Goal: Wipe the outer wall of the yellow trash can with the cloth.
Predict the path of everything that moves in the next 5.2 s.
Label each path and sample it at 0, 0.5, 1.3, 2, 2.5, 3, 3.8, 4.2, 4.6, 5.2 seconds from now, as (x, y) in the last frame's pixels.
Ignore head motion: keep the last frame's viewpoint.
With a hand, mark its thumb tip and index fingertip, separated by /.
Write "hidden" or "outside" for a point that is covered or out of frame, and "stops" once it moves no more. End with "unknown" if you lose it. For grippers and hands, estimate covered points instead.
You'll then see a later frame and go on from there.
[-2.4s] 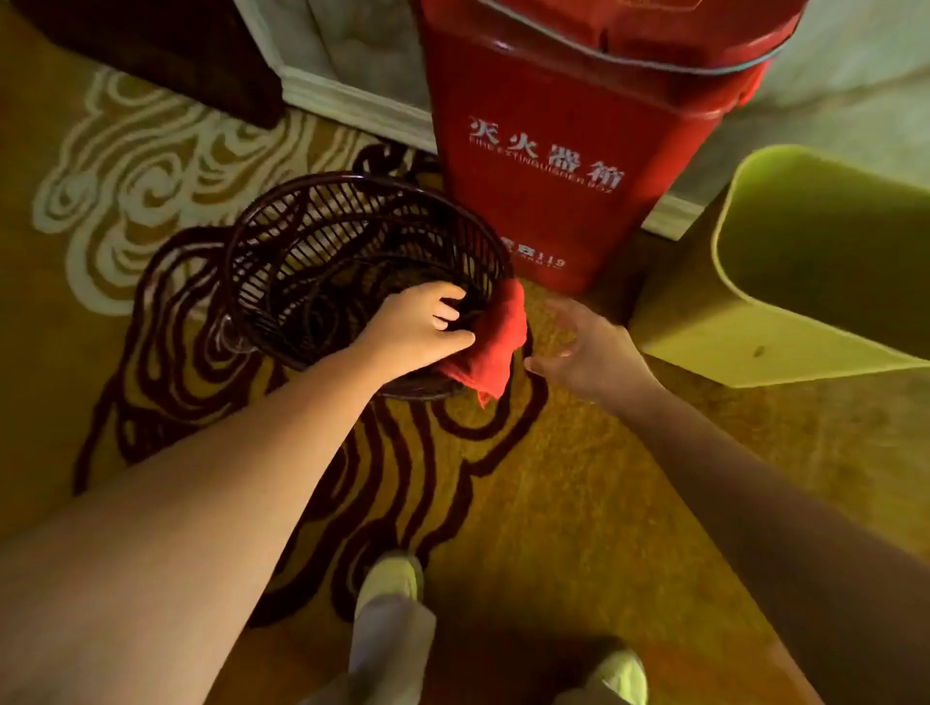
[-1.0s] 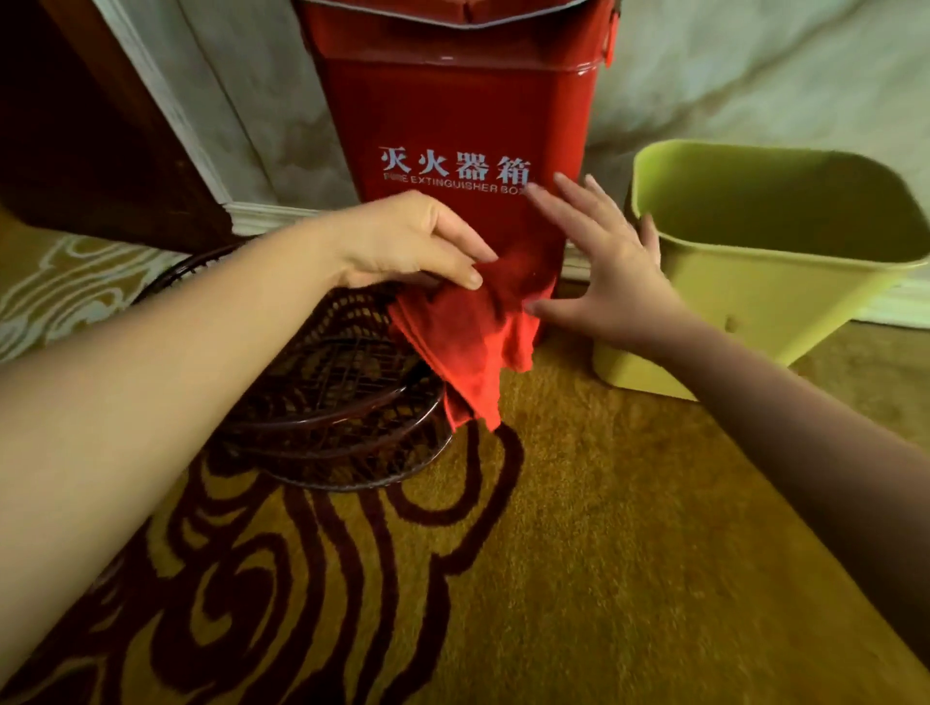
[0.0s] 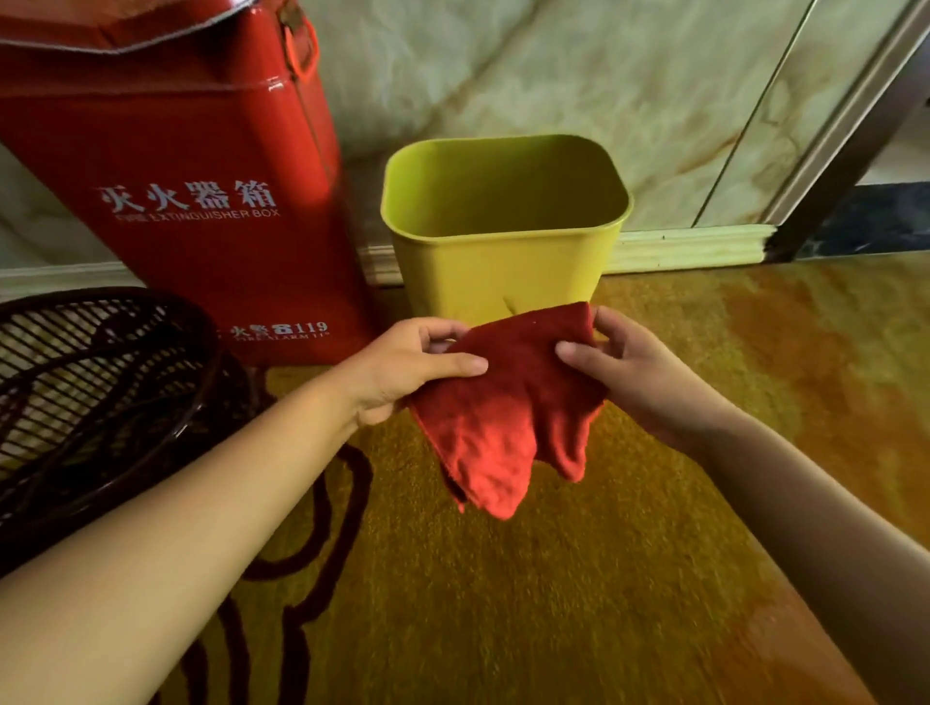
red cloth: (509, 400) (533, 419) (553, 431) (634, 431) (636, 314) (531, 273) (515, 289) (532, 257) (553, 296) (602, 227)
yellow trash can: (504, 240) (504, 240) (504, 240) (504, 240) (483, 303) (480, 306) (486, 286) (502, 278) (503, 267) (529, 273)
left hand: (484, 370)/(497, 345) (478, 395)/(483, 374) (489, 427)/(496, 405) (465, 236)/(489, 232) (448, 228)/(456, 206) (446, 224)/(459, 196) (420, 240)/(437, 221) (453, 210)/(466, 193) (466, 193)/(473, 182) (469, 186)/(488, 168)
right hand: (550, 357)/(544, 333) (580, 401)/(562, 359) (582, 416)/(570, 383) (656, 400)/(639, 364) (643, 279)/(652, 232) (485, 269)/(519, 214) (475, 281)/(512, 235) (489, 248)/(522, 200) (516, 278)/(553, 240) (587, 210)/(623, 161)

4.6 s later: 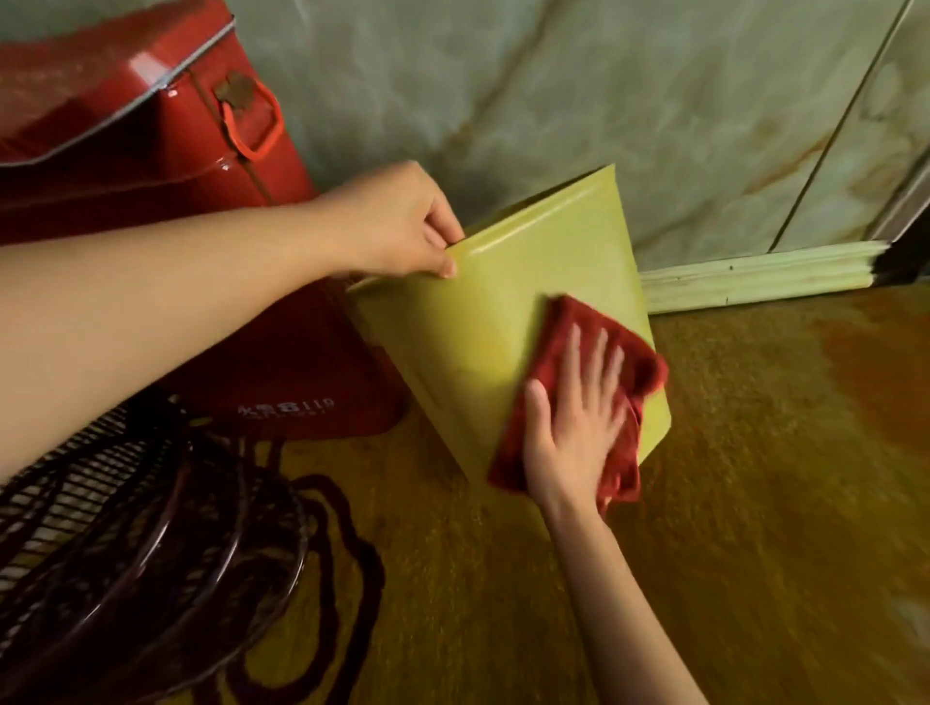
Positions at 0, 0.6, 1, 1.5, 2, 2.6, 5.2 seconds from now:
red cloth: (578, 395) (641, 302) (693, 284) (737, 289) (674, 244) (644, 340) (618, 378)
yellow trash can: (520, 342) (560, 341) (606, 325) (661, 309) (620, 283) (547, 364) (577, 298)
left hand: (454, 275)/(465, 256) (460, 263)/(485, 235) (533, 246)/(569, 214) (622, 225)/(595, 239) (590, 198)/(579, 223) (632, 241)/(607, 267) (499, 358)/(507, 356)
right hand: (527, 376)/(575, 319) (617, 284)/(664, 211) (638, 275)/(692, 207) (659, 268)/(710, 209) (623, 243)/(639, 176) (656, 318)/(648, 270) (635, 345)/(660, 316)

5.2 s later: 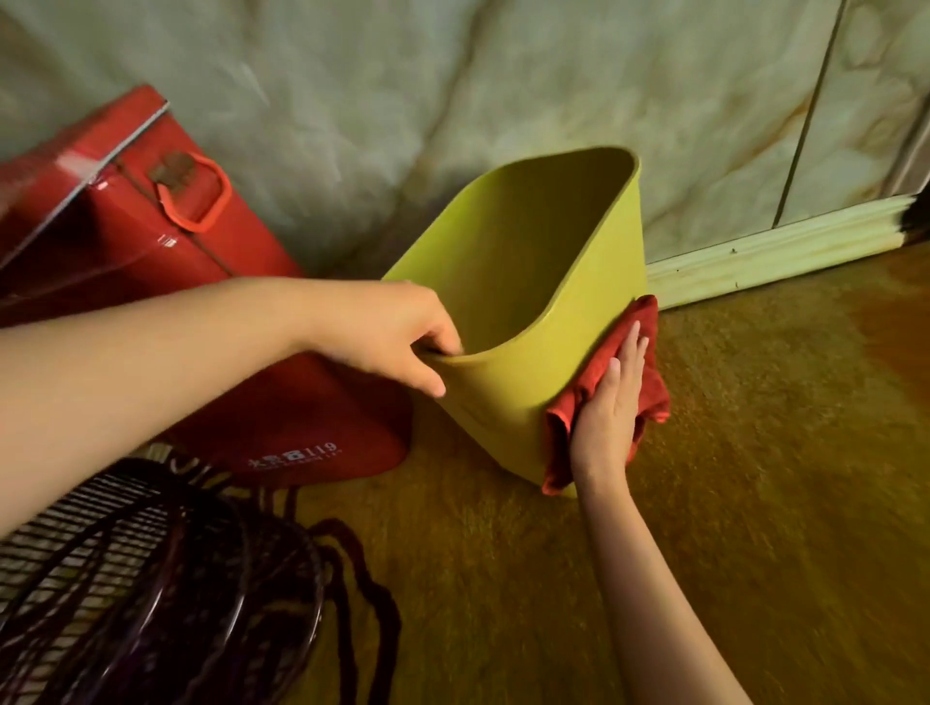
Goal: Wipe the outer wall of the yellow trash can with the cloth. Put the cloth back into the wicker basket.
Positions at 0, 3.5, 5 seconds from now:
red cloth: (603, 392) (589, 471) (549, 558)
left hand: (455, 393)/(466, 389) (576, 312)/(560, 318) (481, 541)/(490, 379)
right hand: (614, 356)/(640, 321) (646, 419)/(604, 405) (562, 538)/(515, 518)

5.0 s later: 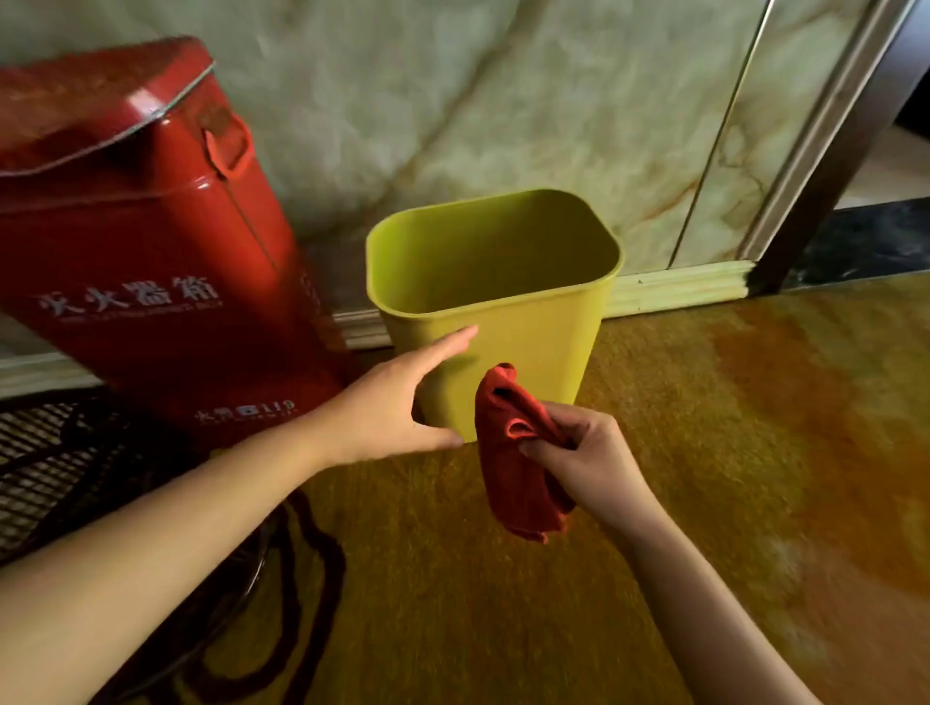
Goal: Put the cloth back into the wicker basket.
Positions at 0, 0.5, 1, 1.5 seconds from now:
red cloth: (519, 455) (411, 467) (108, 422) (36, 518)
left hand: (470, 444)/(489, 328) (367, 461)/(353, 434) outside outside
right hand: (524, 449)/(503, 420) (419, 406)/(395, 394) (165, 332)/(126, 317) (89, 442)/(59, 428)

